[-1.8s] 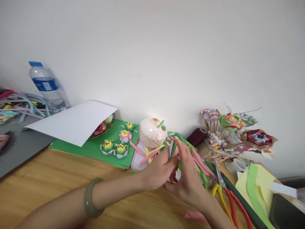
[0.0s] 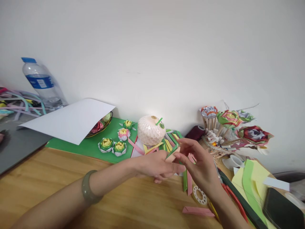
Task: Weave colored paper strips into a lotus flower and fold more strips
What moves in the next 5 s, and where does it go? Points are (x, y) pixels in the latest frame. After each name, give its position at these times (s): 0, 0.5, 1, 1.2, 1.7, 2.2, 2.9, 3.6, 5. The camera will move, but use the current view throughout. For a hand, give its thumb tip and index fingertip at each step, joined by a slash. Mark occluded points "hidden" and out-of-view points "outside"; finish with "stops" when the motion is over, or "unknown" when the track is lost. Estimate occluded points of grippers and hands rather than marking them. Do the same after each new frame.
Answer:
bundle of folded colored paper strips: (172, 155) (168, 164) (164, 161) (164, 166) (177, 139) (165, 143) (173, 160) (171, 161) (183, 205)
left hand: (191, 171)/(178, 169) (184, 182)/(172, 175) (168, 177)/(168, 172) (163, 178)/(165, 172) (180, 148)/(180, 141) (176, 146)/(184, 146) (186, 163)/(179, 170) (186, 162)/(178, 170) (194, 201)/(185, 217)
right hand: (177, 152)/(176, 141) (180, 165)/(165, 160) (177, 166)/(166, 159) (174, 177)/(166, 167) (181, 148)/(177, 151) (172, 160)/(168, 152) (179, 149)/(173, 139) (178, 149)/(173, 141) (194, 207)/(193, 207)

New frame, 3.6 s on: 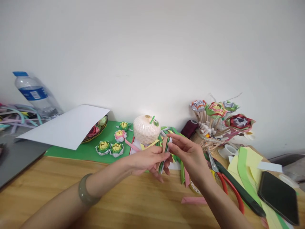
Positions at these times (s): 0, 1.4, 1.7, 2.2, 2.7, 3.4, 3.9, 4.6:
bundle of folded colored paper strips: (163, 155) (177, 193) (179, 190) (182, 186) (173, 167) (173, 165) (169, 155) (185, 153)
thin piece of wire: hidden hidden hidden hidden hidden (234, 136) (187, 150) hidden
left hand: (176, 153)/(171, 162) (186, 188)/(180, 205) (184, 186)/(183, 198) (176, 187)/(169, 200) (179, 171)/(171, 182) (180, 168)/(171, 177) (173, 156)/(170, 166) (185, 152)/(183, 164)
right hand: (169, 142)/(165, 136) (187, 194)/(187, 195) (189, 194)/(188, 193) (185, 187)/(187, 186) (210, 154)/(206, 156) (235, 137)/(229, 140) (189, 156)/(185, 152) (186, 157)/(188, 161)

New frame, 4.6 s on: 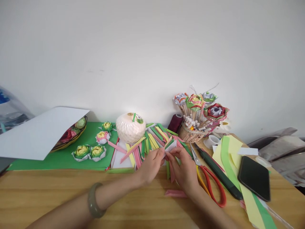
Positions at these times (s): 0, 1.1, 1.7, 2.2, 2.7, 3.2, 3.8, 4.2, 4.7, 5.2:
bundle of folded colored paper strips: (167, 148) (175, 157) (175, 154) (167, 149) (165, 147) (166, 146) (176, 141) (176, 133) (165, 134) (156, 136)
thin piece of wire: hidden hidden hidden (187, 144) (175, 154) (178, 152) (183, 147) (181, 147) (188, 142) (196, 138)
left hand: (166, 147)/(165, 160) (173, 153)/(173, 171) (171, 153)/(170, 168) (166, 149)/(165, 162) (164, 147)/(163, 159) (167, 146)/(165, 158) (179, 140)/(178, 152) (178, 132)/(179, 144) (166, 135)/(163, 148) (159, 139)/(153, 152)
right hand: (169, 153)/(171, 156) (173, 159)/(172, 163) (176, 161)/(170, 153) (195, 147)/(190, 146) (178, 156)/(176, 158) (180, 151)/(178, 155) (187, 147)/(183, 150) (186, 149)/(183, 150) (196, 142)/(192, 144) (201, 141)/(199, 145)

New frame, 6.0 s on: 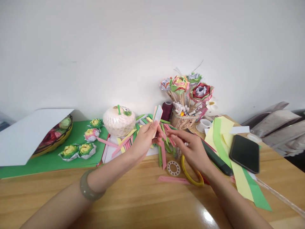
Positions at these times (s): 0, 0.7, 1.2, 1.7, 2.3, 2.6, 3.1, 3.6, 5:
bundle of folded colored paper strips: (156, 120) (151, 119) (147, 118) (144, 119) (161, 123) (170, 126) (159, 128) (149, 124) (136, 117)
thin piece of wire: (166, 132) (174, 138) (176, 141) (170, 136) (173, 131) (173, 132) (180, 131) (170, 131) (167, 135)
left hand: (159, 121)/(161, 134) (155, 119)/(154, 132) (151, 119)/(149, 131) (148, 117)/(147, 130) (165, 125)/(164, 136) (175, 127)/(173, 138) (162, 128)/(165, 136) (152, 124)/(156, 131) (137, 113)/(143, 123)
right hand: (173, 136)/(166, 134) (178, 140)/(176, 141) (181, 139)/(180, 141) (175, 136)/(171, 138) (177, 133)/(173, 134) (176, 134)/(174, 135) (186, 129)/(184, 131) (175, 133)/(171, 133) (172, 137)/(168, 141)

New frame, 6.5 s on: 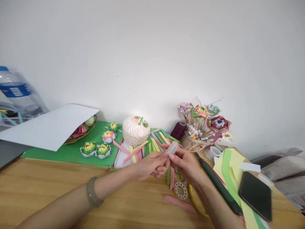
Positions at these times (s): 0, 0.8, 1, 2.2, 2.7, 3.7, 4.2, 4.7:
bundle of folded colored paper strips: (170, 151) (165, 150) (162, 144) (160, 143) (158, 144) (167, 150) (166, 149) (175, 172)
left hand: (171, 152)/(165, 167) (170, 156)/(165, 162) (167, 149)/(161, 155) (168, 148)/(163, 153) (161, 148)/(159, 153) unknown
right hand: (170, 154)/(162, 148) (166, 152)/(163, 150) (172, 150)/(165, 141) (165, 158)/(157, 158) (173, 152)/(167, 153) (167, 158)/(170, 167) (166, 158)/(163, 164) (169, 170)/(171, 179)

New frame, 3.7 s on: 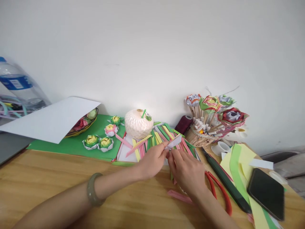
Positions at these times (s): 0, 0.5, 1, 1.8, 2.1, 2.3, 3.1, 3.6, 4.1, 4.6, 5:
bundle of folded colored paper strips: (172, 144) (170, 143) (181, 167) (167, 151) (172, 147) (172, 146) (176, 154) (169, 156) (169, 146) (168, 152) (167, 149)
right hand: (171, 152)/(174, 162) (170, 153)/(167, 158) (174, 166)/(176, 175) (171, 153)/(167, 157) (173, 152)/(169, 153) (172, 154)/(168, 155) (173, 160)/(178, 171) (172, 156)/(175, 167) (170, 150)/(169, 155) stops

